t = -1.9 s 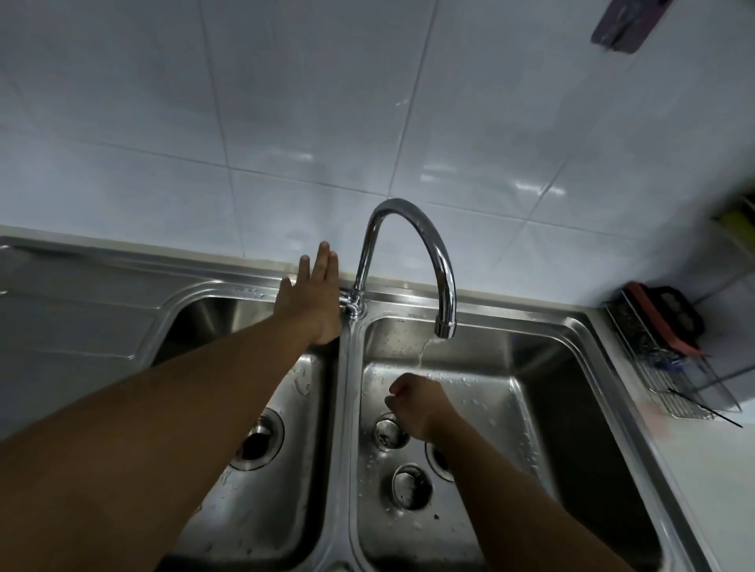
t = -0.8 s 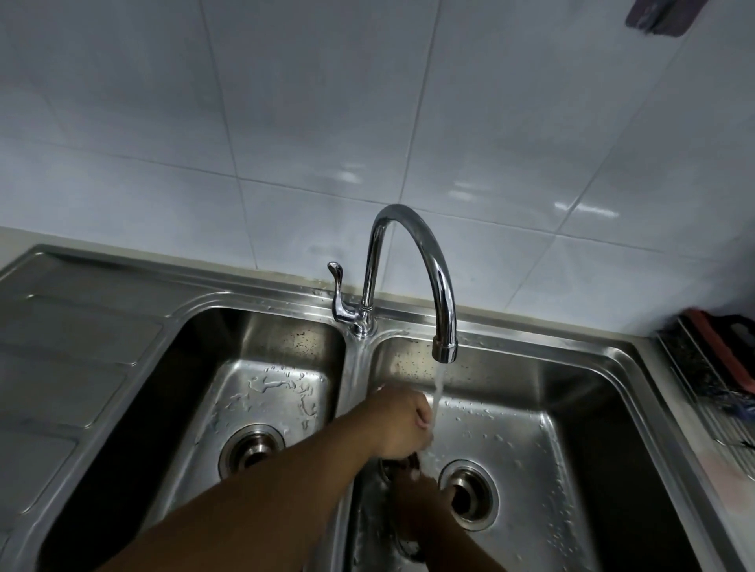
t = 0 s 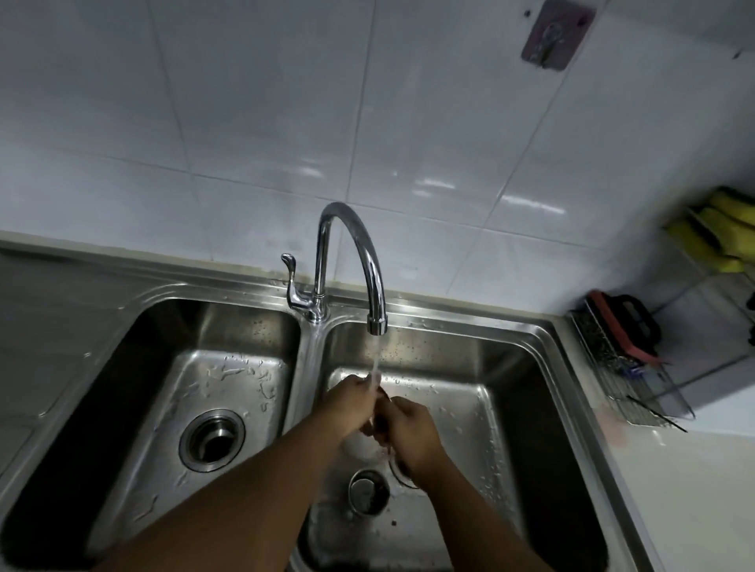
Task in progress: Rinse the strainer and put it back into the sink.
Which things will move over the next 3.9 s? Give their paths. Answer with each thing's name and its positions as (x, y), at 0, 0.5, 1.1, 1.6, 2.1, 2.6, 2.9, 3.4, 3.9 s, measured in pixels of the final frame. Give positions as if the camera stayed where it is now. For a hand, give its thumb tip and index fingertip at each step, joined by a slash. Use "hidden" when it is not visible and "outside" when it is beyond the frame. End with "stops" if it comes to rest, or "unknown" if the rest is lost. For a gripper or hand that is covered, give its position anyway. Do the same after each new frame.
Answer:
round metal sink strainer: (379, 415) (363, 416) (367, 413) (366, 425) (363, 447) stops
round metal sink strainer: (368, 492) (368, 492) (368, 492) (368, 492) (368, 492) (393, 477) (377, 425) (357, 403) (361, 403)
left hand: (382, 368)/(382, 403) (369, 385)/(377, 404) (371, 374)/(372, 391) (355, 392)/(358, 392) (351, 377)/(348, 383) (367, 413)/(365, 404) (376, 418)/(361, 395) (341, 403)/(346, 385) (351, 396)/(362, 381)
right hand: (376, 395)/(371, 424) (373, 401)/(349, 419) (370, 396)/(362, 413) (357, 446)/(365, 422) (352, 468)/(373, 440) (413, 466)/(410, 468) (403, 432)/(399, 429) (374, 374)/(369, 364) (358, 410)/(372, 348)

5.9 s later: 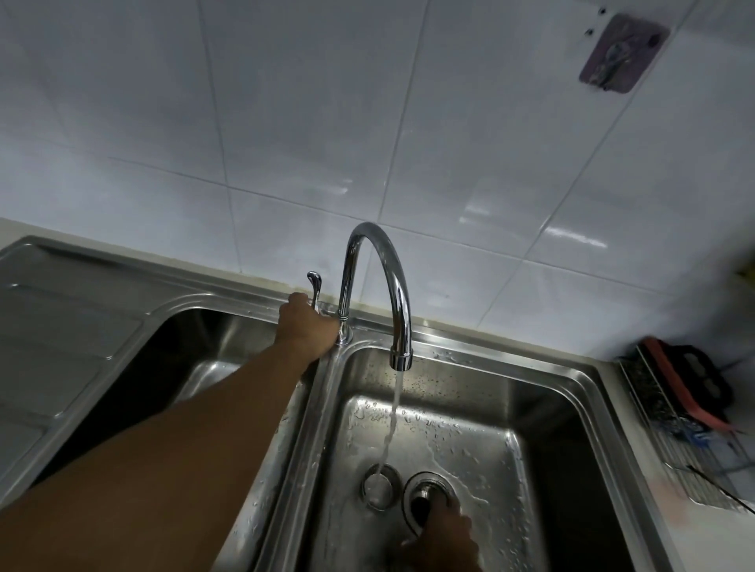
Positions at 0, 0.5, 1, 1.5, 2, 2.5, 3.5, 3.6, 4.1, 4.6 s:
round metal sink strainer: hidden (406, 563) (406, 563) (406, 563) (406, 563) (413, 557) (441, 499) (440, 499) (435, 497) (432, 499)
left hand: (337, 321)/(308, 300) (345, 303)/(305, 265) (325, 313)/(319, 287) (331, 437)/(329, 383) (350, 438)/(325, 380) (348, 440)/(327, 381) (356, 436)/(329, 376) stops
right hand: (399, 516)/(431, 473) (321, 391)/(339, 386) (335, 391)/(336, 364) (316, 538)/(321, 497) (403, 547)/(411, 524) (408, 542)/(427, 497) (427, 525)/(447, 481) (424, 519)/(444, 474) (423, 513)/(436, 473) (423, 510)/(434, 466)

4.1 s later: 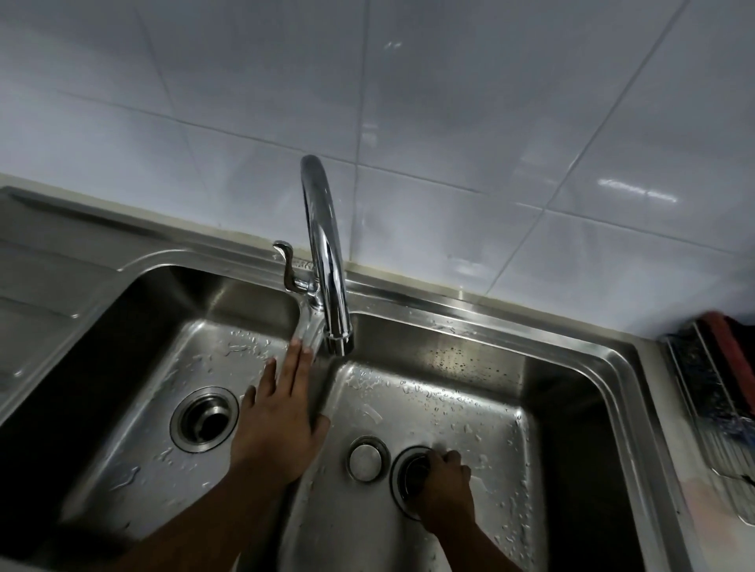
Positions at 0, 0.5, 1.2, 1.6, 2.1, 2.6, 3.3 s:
right hand: (411, 491)/(431, 449) (411, 486)/(429, 441) (362, 494)/(372, 428) (363, 481)/(371, 426) (347, 490)/(360, 435) (366, 496)/(385, 433) (367, 447)/(364, 381)

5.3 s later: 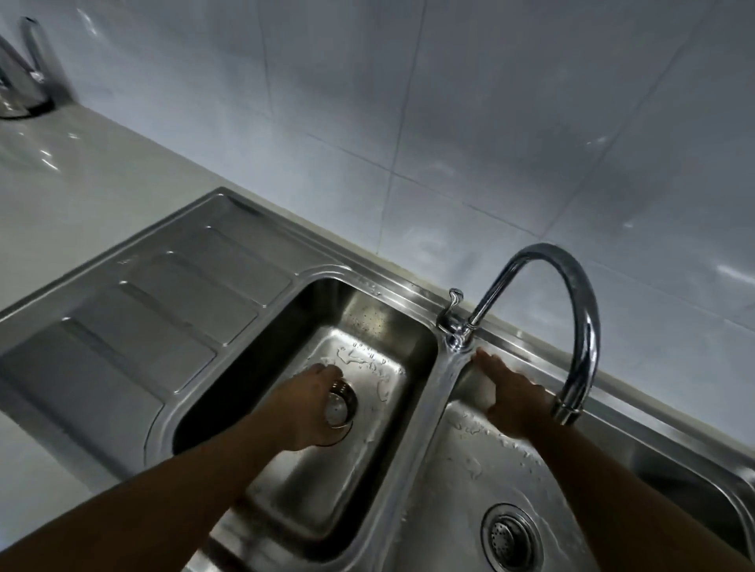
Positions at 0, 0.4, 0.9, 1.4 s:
round metal sink strainer: (337, 405) (325, 411) (327, 416) (328, 417)
left hand: (344, 432)/(342, 380) (321, 430)/(329, 384) (324, 448)/(336, 390) (325, 446)/(336, 394)
right hand: (485, 400)/(480, 343) (476, 421)/(471, 348) (453, 411)/(477, 352) (472, 415)/(476, 349)

